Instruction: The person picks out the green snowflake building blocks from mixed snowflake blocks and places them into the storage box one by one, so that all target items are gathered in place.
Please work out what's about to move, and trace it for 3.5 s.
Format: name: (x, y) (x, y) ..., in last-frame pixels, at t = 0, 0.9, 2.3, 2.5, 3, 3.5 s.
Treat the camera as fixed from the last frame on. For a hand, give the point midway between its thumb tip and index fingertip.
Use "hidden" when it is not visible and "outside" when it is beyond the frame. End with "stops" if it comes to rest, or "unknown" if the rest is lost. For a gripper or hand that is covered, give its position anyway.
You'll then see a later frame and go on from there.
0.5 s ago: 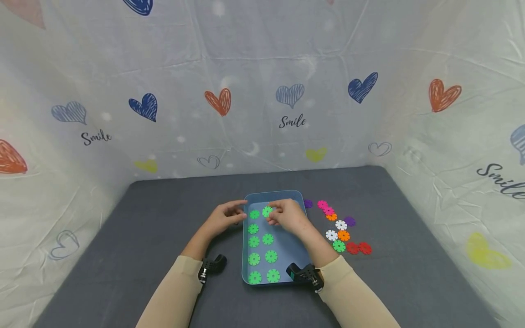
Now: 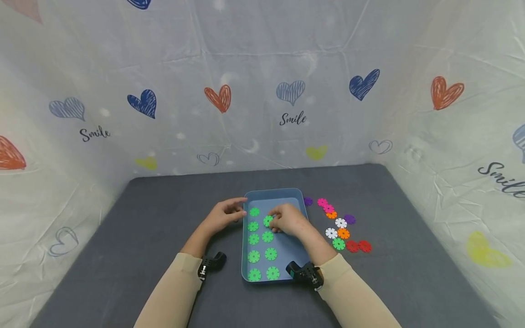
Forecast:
green snowflake block: (339, 243) (339, 243) (314, 207) (296, 197) (271, 205) (264, 212)
right hand: (266, 220) (308, 211) (307, 210) (289, 201) (272, 207) (267, 213)

